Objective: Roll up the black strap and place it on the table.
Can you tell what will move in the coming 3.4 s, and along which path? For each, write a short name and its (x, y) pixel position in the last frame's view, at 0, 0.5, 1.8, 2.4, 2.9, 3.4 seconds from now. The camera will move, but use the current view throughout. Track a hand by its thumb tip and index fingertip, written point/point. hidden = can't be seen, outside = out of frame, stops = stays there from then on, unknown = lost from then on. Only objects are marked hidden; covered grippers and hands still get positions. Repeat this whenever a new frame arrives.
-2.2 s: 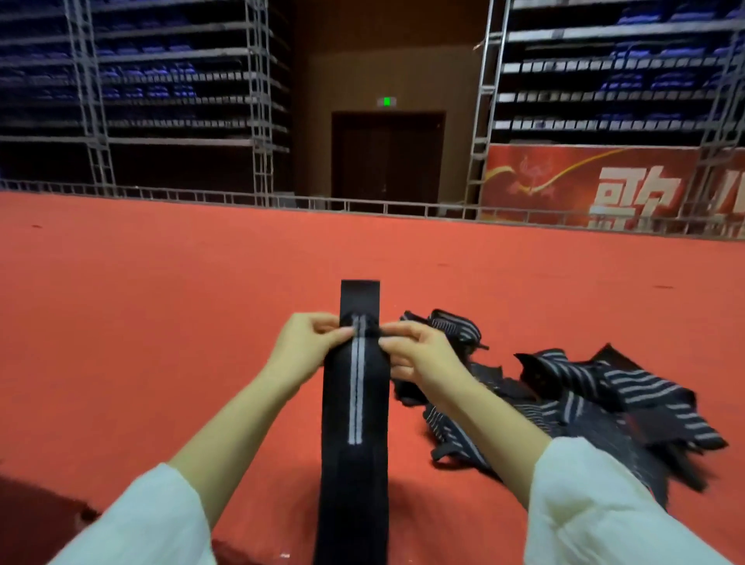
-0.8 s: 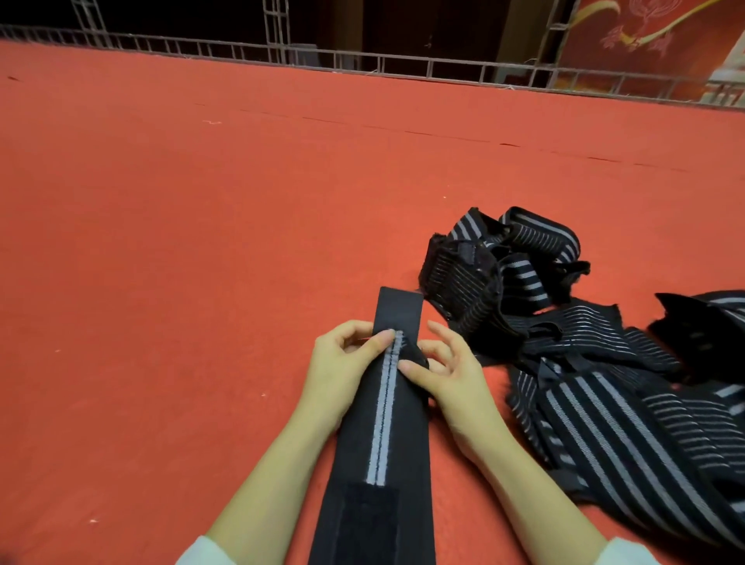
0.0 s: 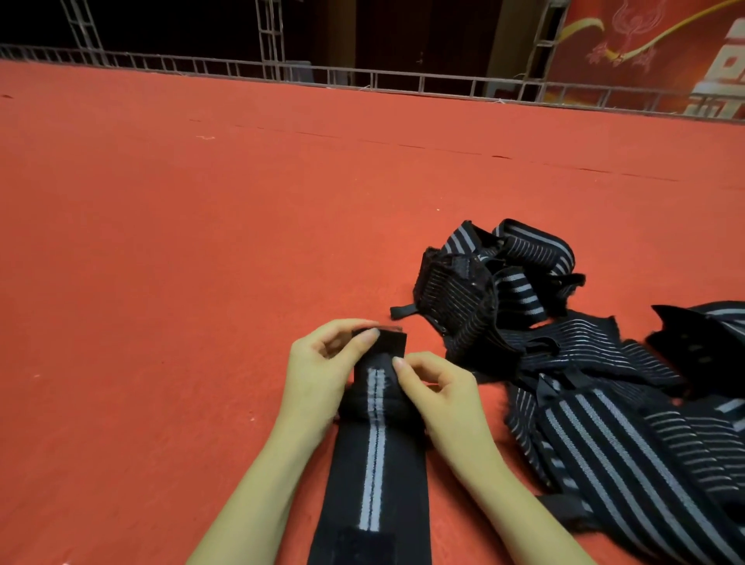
black strap with double grey center stripe: (372, 489) (374, 488) (389, 490) (389, 482) (382, 467) (387, 461)
left hand: (374, 335)/(380, 330) (377, 343)/(377, 336) (388, 384)/(409, 362) (402, 386)/(398, 357) (382, 378)/(397, 350) (405, 377)/(401, 342)
right hand: (394, 361)/(384, 371) (373, 380)/(373, 376) (412, 364)/(393, 358) (397, 374)/(405, 349) (408, 355)/(402, 351) (405, 365)/(415, 332)

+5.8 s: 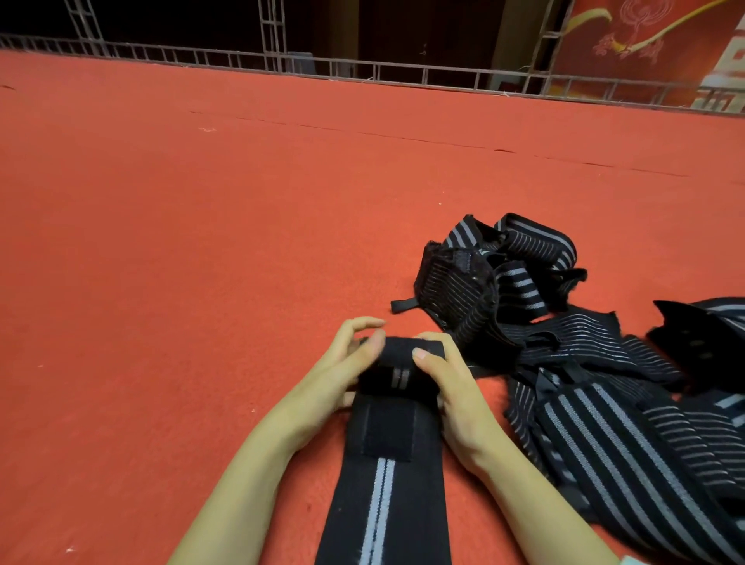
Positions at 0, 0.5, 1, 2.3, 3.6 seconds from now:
black strap with double grey center stripe: hidden hidden (392, 405) (403, 384) (399, 372)

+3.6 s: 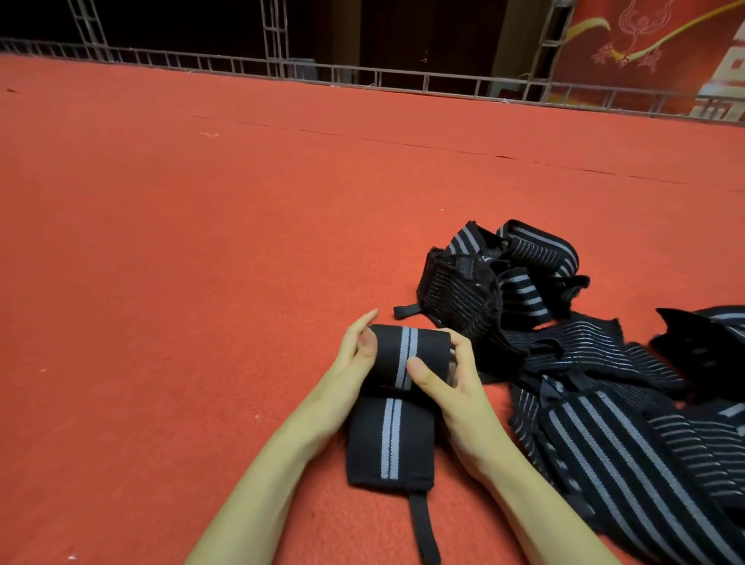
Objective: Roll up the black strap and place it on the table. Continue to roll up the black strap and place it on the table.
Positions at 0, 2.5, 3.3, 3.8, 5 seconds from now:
black strap with double grey center stripe: (402, 379) (215, 343) (221, 285) (223, 276) (223, 276)
left hand: (382, 326)/(395, 311) (166, 371)/(182, 313) (191, 298)/(193, 261) (133, 327)/(129, 284) outside
right hand: (404, 368)/(418, 340) (186, 378)/(213, 332) (200, 299)/(225, 270) (236, 315)/(264, 268) outside

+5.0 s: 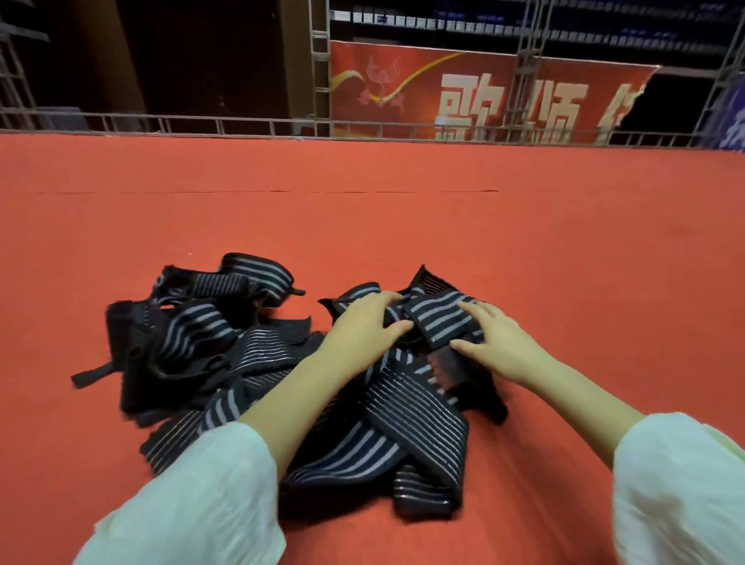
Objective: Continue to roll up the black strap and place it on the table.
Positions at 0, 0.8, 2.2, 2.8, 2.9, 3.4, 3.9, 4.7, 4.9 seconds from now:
black wrap with thin pinstripes: (417, 414) (417, 414) (420, 360) (468, 342) (466, 354) (411, 320) stops
left hand: (411, 319)/(402, 290) (364, 295)/(370, 288) (375, 378)/(391, 354) (241, 369)/(258, 350) (258, 372)/(272, 349) (289, 391)/(296, 344) (226, 354)/(254, 339) (326, 328)/(336, 308) (329, 328)/(335, 317)
right hand: (449, 341)/(457, 300) (439, 338)/(449, 306) (421, 365)/(431, 351) (480, 357)/(501, 331) (457, 346)/(496, 304) (357, 396)/(350, 376) (396, 348)/(394, 349) (336, 382)/(322, 314) (347, 368)/(365, 273)

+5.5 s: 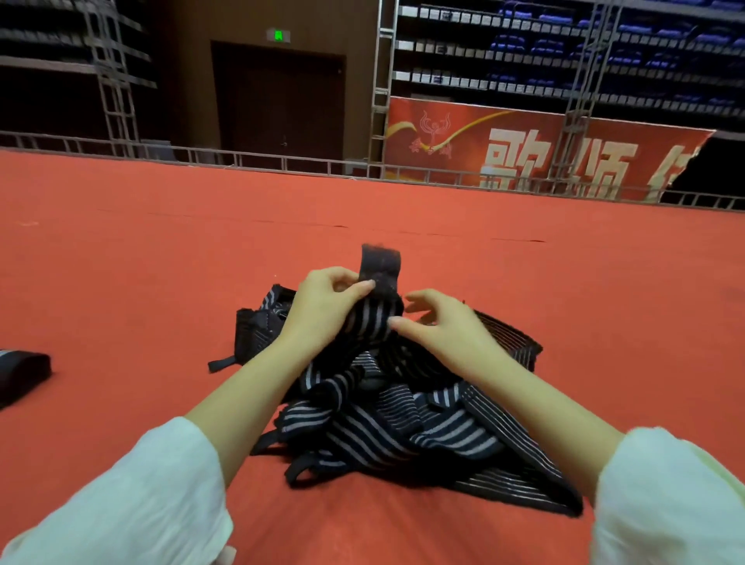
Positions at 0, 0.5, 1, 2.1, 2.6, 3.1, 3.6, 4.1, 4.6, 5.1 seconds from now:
black strap with four grey stripes: (363, 338) (250, 381) (150, 417) hidden hidden outside (82, 463) (99, 490) outside outside
left hand: (370, 282)/(369, 288) (277, 240)/(276, 248) (212, 224)/(215, 230) outside outside (73, 323)/(70, 311) (151, 377)/(153, 373) (147, 391)/(137, 378) (266, 405)/(264, 392) (370, 554)/(361, 479)
right hand: (389, 318)/(398, 297) (352, 326)/(361, 327) (325, 285)/(337, 252) (27, 213)/(31, 230) outside (111, 348)/(119, 352) (166, 410)/(172, 374) (187, 404)/(184, 396) (406, 424)/(399, 414) (396, 546)/(388, 472)

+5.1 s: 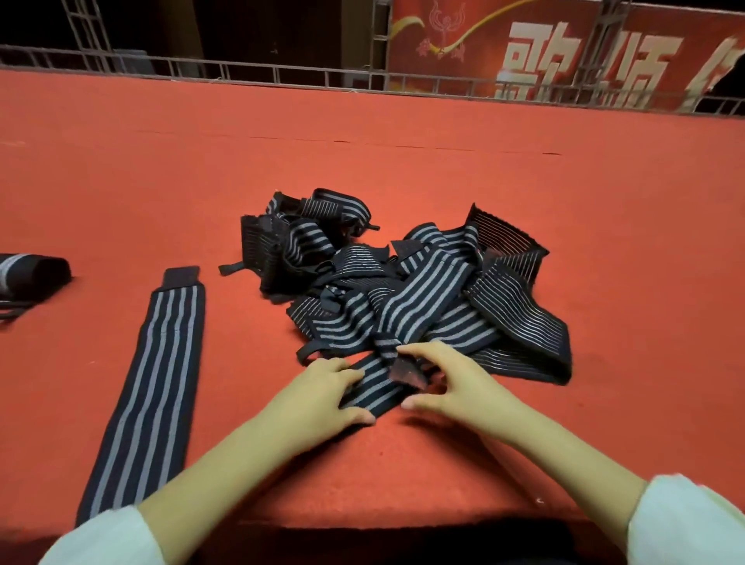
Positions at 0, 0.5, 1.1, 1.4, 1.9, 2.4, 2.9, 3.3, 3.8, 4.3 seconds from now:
black strap with four grey stripes: (425, 297) (426, 293) (413, 303) (366, 293) (384, 289) (341, 266) (241, 204) (107, 413) (168, 407) (193, 378)
left hand: (378, 411)/(369, 358) (384, 356)/(391, 327) (302, 295)/(297, 326) (232, 257)/(243, 263) (270, 242)/(277, 249) (319, 150)/(325, 125) unknown
right hand: (400, 403)/(393, 349) (412, 378)/(397, 323) (378, 377)/(361, 352) (417, 331)/(417, 274) (287, 313)/(301, 238) (335, 162)/(326, 144) unknown

